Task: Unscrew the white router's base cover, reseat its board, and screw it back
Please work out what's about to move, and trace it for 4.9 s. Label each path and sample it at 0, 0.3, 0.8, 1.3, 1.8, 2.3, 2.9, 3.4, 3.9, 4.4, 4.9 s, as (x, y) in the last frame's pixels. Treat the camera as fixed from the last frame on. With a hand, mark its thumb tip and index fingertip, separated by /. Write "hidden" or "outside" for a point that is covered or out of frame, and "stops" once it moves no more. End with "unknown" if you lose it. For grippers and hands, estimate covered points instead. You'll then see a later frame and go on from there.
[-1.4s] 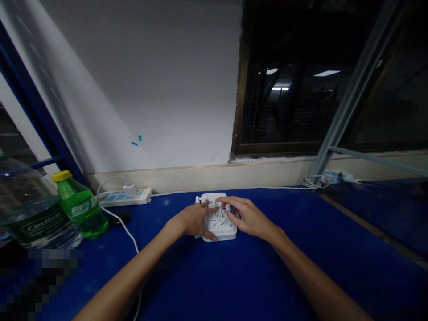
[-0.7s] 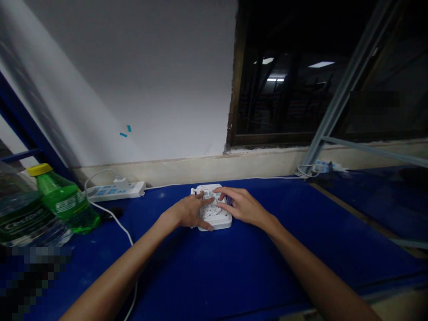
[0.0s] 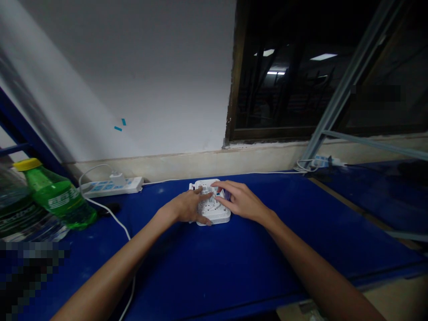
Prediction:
clear-handled screwdriver with red collar: (221, 193) (222, 193) (228, 194) (227, 194) (223, 193) (223, 193) (234, 179) (243, 178) (230, 189) (231, 195) (227, 194)
screwdriver bit with red collar: hidden hidden hidden hidden hidden hidden (228, 191) (237, 190) (223, 202) hidden hidden
left hand: (211, 226)/(212, 192) (211, 226)/(213, 193) (211, 226)/(212, 192) (210, 226)/(212, 192) (211, 227)/(213, 192) (211, 227)/(211, 192) (217, 222)/(219, 189) (219, 216)/(224, 199) (213, 212)/(220, 198) stops
right hand: (222, 198)/(211, 185) (222, 197)/(211, 185) (224, 200)/(211, 182) (223, 199)/(210, 184) (222, 197)/(211, 185) (223, 202)/(214, 185) (229, 190)/(230, 167) (237, 187)/(242, 164) (225, 196)/(230, 176) (221, 203)/(227, 194) (221, 196)/(207, 192)

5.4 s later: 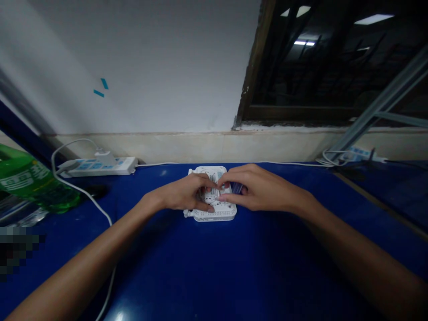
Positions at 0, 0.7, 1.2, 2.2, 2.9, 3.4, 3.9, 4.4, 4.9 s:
clear-handled screwdriver with red collar: (233, 188) (235, 188) (249, 173) (270, 175) (289, 180) (276, 176) (233, 174) (248, 176) (245, 184)
screwdriver bit with red collar: hidden hidden (237, 190) (254, 187) (273, 189) (257, 183) (221, 166) (211, 154) (220, 180)
small dark screw: hidden hidden (232, 198) (244, 194) (254, 203) stops
left hand: (215, 212)/(220, 197) (215, 213)/(220, 195) (219, 210)/(224, 191) (247, 197)/(243, 201) (247, 203)/(258, 205) (251, 187)/(253, 183) (221, 163)/(219, 166) (215, 161)/(218, 164) (221, 182)/(228, 182)
right hand: (225, 197)/(218, 192) (230, 201)/(217, 191) (243, 185)/(233, 169) (266, 186)/(259, 162) (280, 185)/(277, 167) (268, 178)/(268, 162) (235, 178)/(232, 184) (243, 177)/(238, 175) (241, 186)/(234, 181)

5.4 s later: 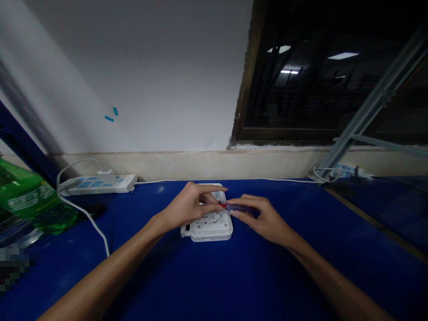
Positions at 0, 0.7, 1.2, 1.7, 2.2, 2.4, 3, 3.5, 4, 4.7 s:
white router body: (209, 226) (211, 224) (205, 226) (201, 221) (204, 221) (209, 216) (207, 221) (204, 219) (212, 221) (211, 221)
clear-handled screwdriver with red collar: (233, 207) (246, 194) (248, 195) (253, 214) (254, 215) (256, 208) (255, 205) (254, 209) (255, 205) (246, 214)
screwdriver bit with red collar: (221, 206) (239, 184) (239, 189) (240, 217) (243, 218) (248, 208) (244, 205) (243, 210) (245, 203) (244, 214)
left hand: (225, 209)/(230, 192) (226, 220)/(223, 198) (211, 239)/(219, 198) (210, 244)/(219, 196) (215, 244)/(229, 191) (222, 234)/(226, 179) (215, 247)/(233, 191) (215, 249)/(237, 196) (226, 245)/(230, 182) (225, 243)/(232, 186)
right hand: (232, 213)/(226, 205) (241, 196)/(244, 193) (244, 198)/(245, 194) (248, 215)/(246, 217) (247, 209)/(245, 211) (250, 202)/(248, 203) (250, 201)/(249, 207) (249, 205)/(247, 210) (249, 199)/(249, 206) (240, 208)/(239, 214)

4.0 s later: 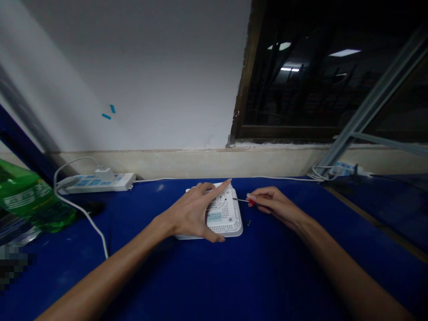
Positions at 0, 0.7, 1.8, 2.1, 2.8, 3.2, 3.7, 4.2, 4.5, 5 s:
white router body: (210, 219) (208, 220) (203, 222) (201, 226) (199, 219) (202, 218) (203, 223) (202, 236) stops
white router base cover: (212, 211) (210, 211) (205, 211) (203, 211) (197, 180) (199, 174) (189, 180) (194, 202) stops
clear-handled screwdriver with red collar: (252, 202) (243, 212) (236, 212) (230, 225) (230, 225) (230, 225) hidden hidden hidden hidden
screwdriver bit with red collar: (243, 201) (242, 212) (237, 215) (236, 216) (236, 216) hidden hidden hidden hidden hidden
blue fiber connector: hidden hidden hidden hidden hidden (217, 174) (217, 174) (209, 193) stops
left hand: (223, 243)/(228, 180) (223, 241)/(230, 184) (209, 244)/(221, 190) (177, 234)/(204, 188) (185, 169)/(187, 169) (181, 164)/(181, 167) (174, 162)/(175, 164) (179, 184)/(182, 180) stops
right hand: (248, 197)/(247, 204) (238, 206)/(237, 212) (235, 214)/(230, 216) (229, 229)/(219, 195) (224, 194)/(218, 183) (222, 207)/(224, 185) (229, 215)/(224, 188) (210, 199)/(210, 184) (212, 198)/(209, 181) (213, 200)/(214, 178)

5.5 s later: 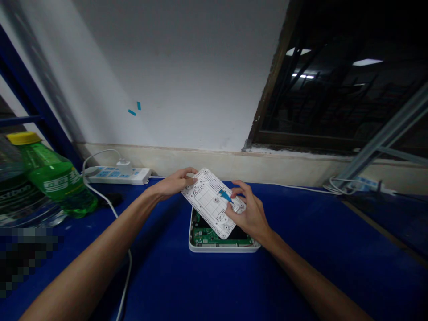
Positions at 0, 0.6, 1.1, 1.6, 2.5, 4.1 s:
white router base cover: (213, 202) (215, 205) (216, 204) (219, 202) (217, 200) (221, 181)
blue fiber connector: (226, 196) (227, 199) (228, 198) (229, 196) (231, 193) (258, 239)
left hand: (200, 181)/(200, 178) (202, 182)/(202, 179) (209, 178)/(208, 180) (209, 177)/(208, 179) (210, 175)/(207, 178) (203, 162)/(201, 164)
right hand: (231, 204)/(232, 182) (231, 206)/(232, 184) (231, 203)/(232, 185) (232, 204)/(233, 185) (230, 196)/(229, 194) (245, 191)/(249, 181)

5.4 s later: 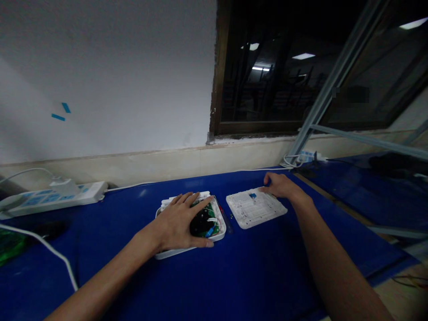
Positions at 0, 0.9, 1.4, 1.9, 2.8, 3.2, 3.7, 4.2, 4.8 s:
white router base cover: (256, 207) (248, 203) stops
clear-handled screwdriver with red collar: (228, 219) (229, 220) (219, 190) (237, 205) (236, 211) (228, 197) (209, 200) (206, 202) hidden
screwdriver bit with red collar: (226, 215) (219, 189) (215, 173) (226, 212) (224, 219) (222, 195) hidden hidden hidden
right hand: (261, 189)/(265, 185) (219, 213)/(221, 204) (216, 185)/(212, 183) (230, 208)/(228, 209) (230, 217)/(229, 216) (226, 199)/(227, 197) (207, 205)/(206, 201) (205, 202)/(198, 199) (202, 214)/(197, 207)

